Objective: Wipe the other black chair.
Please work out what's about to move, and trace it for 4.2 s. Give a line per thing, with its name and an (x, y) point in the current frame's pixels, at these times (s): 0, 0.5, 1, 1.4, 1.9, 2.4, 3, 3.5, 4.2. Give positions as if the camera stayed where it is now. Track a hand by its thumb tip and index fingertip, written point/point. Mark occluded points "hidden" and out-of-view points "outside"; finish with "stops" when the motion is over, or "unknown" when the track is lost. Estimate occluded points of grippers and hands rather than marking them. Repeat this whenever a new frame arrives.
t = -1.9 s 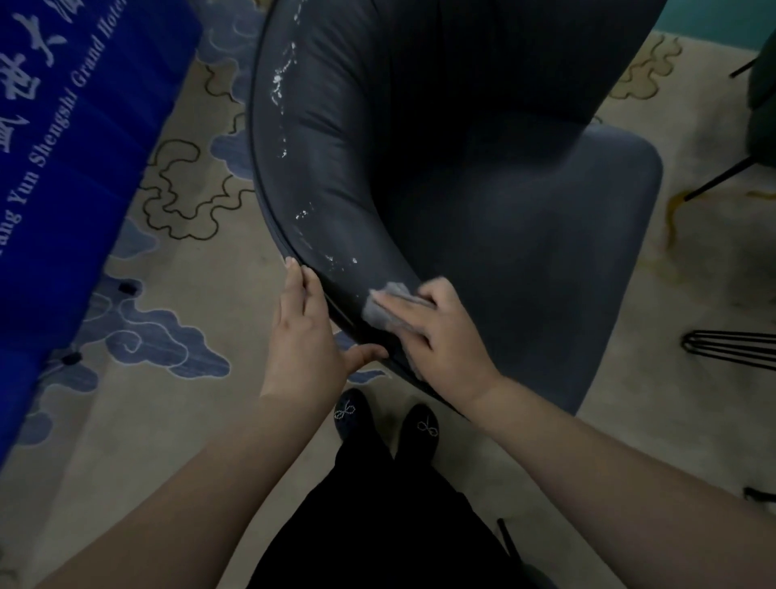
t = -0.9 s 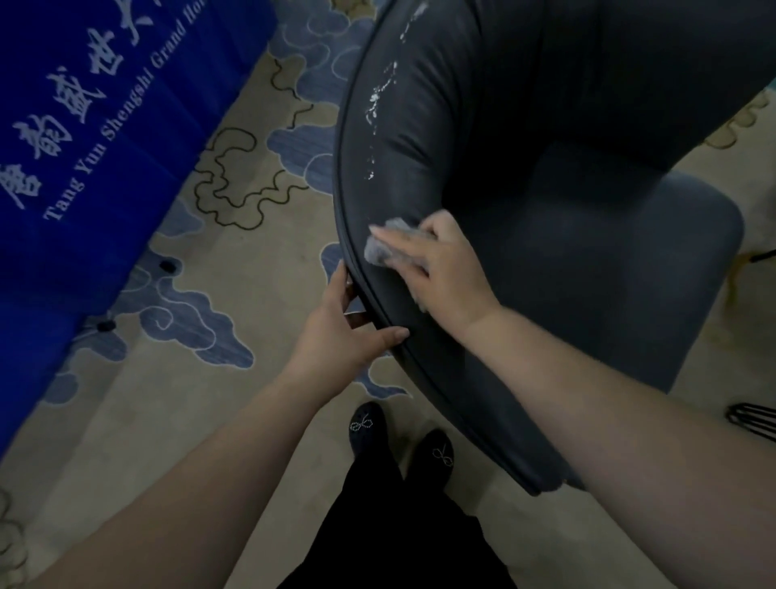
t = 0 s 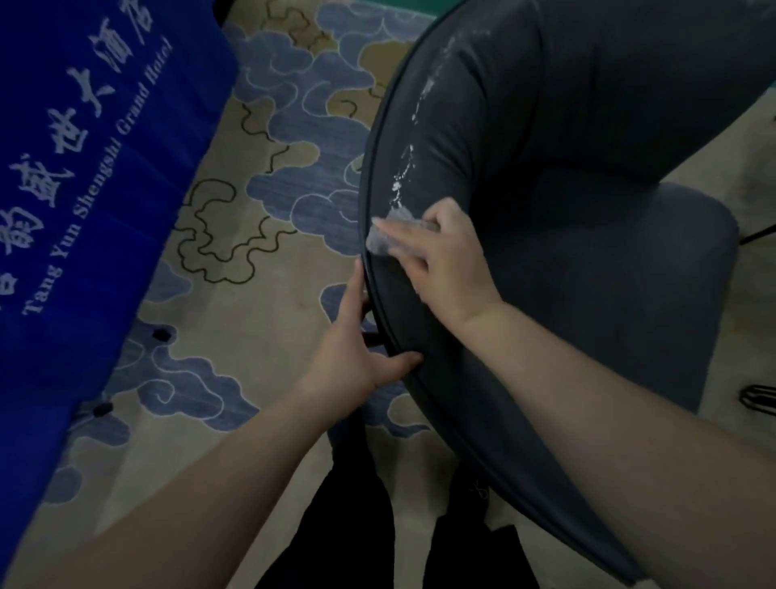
gray cleaning cloth: (394, 234) (391, 185) (397, 122) (400, 92) (443, 39) (426, 77) (398, 127) (397, 131) (504, 35)
left hand: (416, 356)/(359, 258) (395, 283)/(359, 196) (399, 217)/(365, 139) (404, 204)/(378, 127) (406, 151)/(400, 72) (369, 113)/(406, 69) (354, 122)/(409, 54) (369, 114)/(412, 60) (421, 61)/(456, 9)
right hand: (398, 247)/(381, 215) (395, 197)/(384, 165) (403, 134)/(391, 102) (406, 104)/(391, 74) (443, 51)/(442, 23) (417, 95)/(421, 57) (373, 139)/(370, 134) (403, 131)/(405, 101) (505, 36)/(528, 10)

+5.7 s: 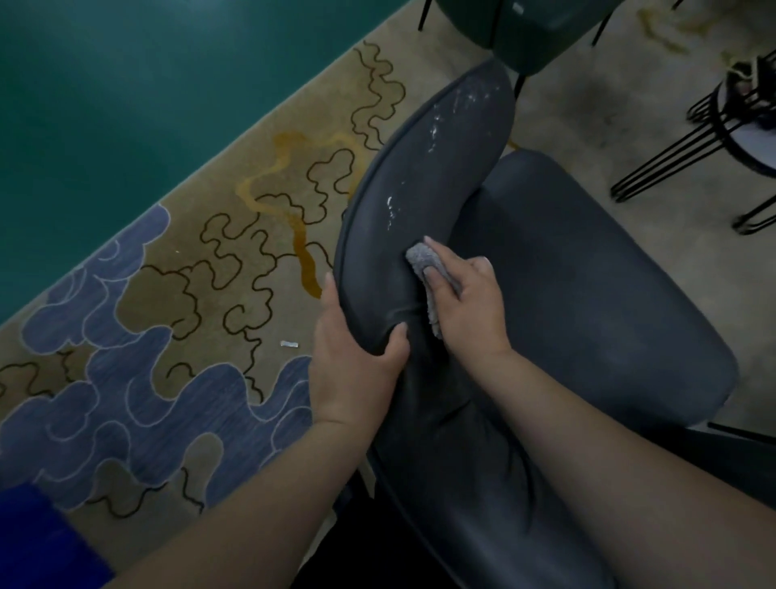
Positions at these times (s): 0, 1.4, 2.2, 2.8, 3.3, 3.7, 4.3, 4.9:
gray cleaning cloth: (427, 267) (393, 181) (410, 234) (466, 232) (500, 141) (460, 127) (459, 115) (451, 79)
left hand: (404, 322)/(326, 270) (404, 332)/(328, 272) (406, 331)/(329, 273) (404, 292)/(337, 240) (438, 166)/(403, 143) stops
right hand: (430, 265)/(429, 232) (388, 182)/(393, 149) (407, 245)/(410, 207) (466, 226)/(473, 199) (510, 123)/(526, 104) (459, 129)/(474, 104) (459, 114)/(472, 85) (441, 78)/(453, 56)

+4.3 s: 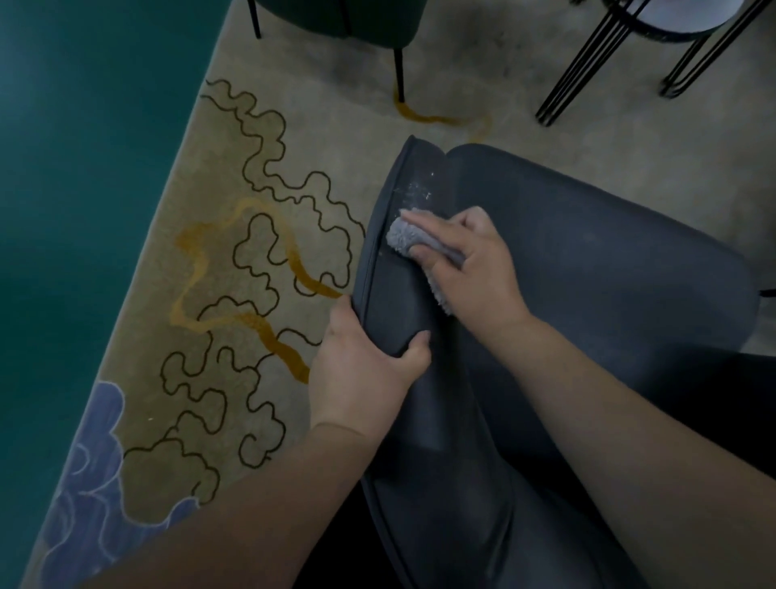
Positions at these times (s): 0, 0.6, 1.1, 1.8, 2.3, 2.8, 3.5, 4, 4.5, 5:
gray cleaning cloth: (415, 243) (383, 206) (385, 198) (402, 217) (407, 179) (439, 185) (428, 260) (418, 327) (517, 380) (652, 458)
left hand: (430, 332)/(361, 301) (426, 330)/(363, 296) (428, 331)/(371, 299) (426, 329)/(362, 291) (425, 329)/(350, 286) (425, 328)/(356, 289) (361, 316)/(354, 298) (361, 321)/(355, 289) (383, 315)/(350, 300) (463, 385)/(460, 302)
right hand: (414, 241)/(411, 201) (372, 214)/(370, 176) (379, 196)/(373, 171) (396, 221)/(394, 187) (400, 182)/(400, 157) (431, 190)/(430, 164) (425, 269)/(420, 237) (413, 333)/(398, 303) (508, 371)/(504, 342) (658, 445)/(648, 409)

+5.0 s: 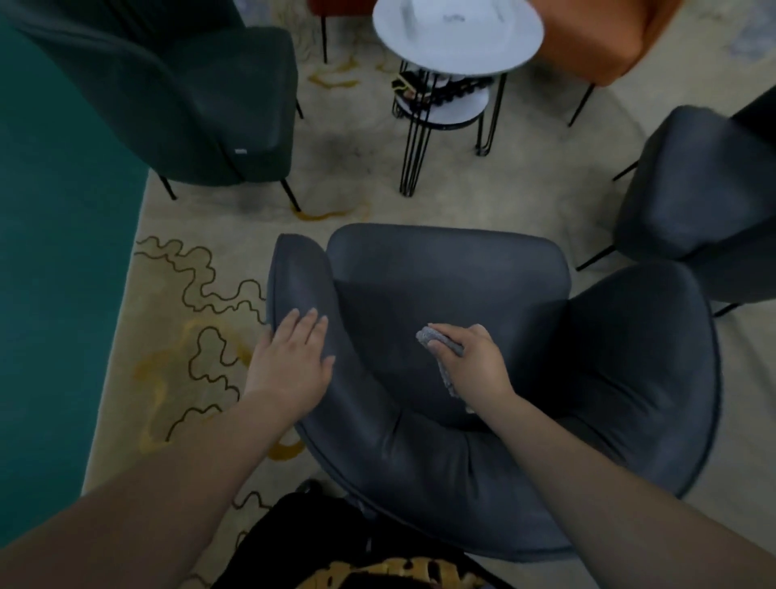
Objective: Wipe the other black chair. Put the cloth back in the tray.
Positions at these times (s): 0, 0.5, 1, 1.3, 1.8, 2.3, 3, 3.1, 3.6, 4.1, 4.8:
gray cleaning cloth: (438, 347) (371, 323) (348, 318) (371, 265) (348, 193) (320, 110) (381, 15) outside outside outside outside
left hand: (333, 348)/(321, 308) (264, 323)/(273, 277) (216, 296)/(234, 253) (231, 252)/(248, 215) (222, 179)/(235, 150) (214, 92)/(232, 71) (302, 3)/outside outside outside outside outside
right hand: (432, 338)/(430, 325) (366, 317)/(378, 301) (342, 308)/(358, 299) (369, 255)/(381, 248) (344, 183)/(357, 180) (320, 97)/(328, 100) outside/(386, 6) outside outside outside outside

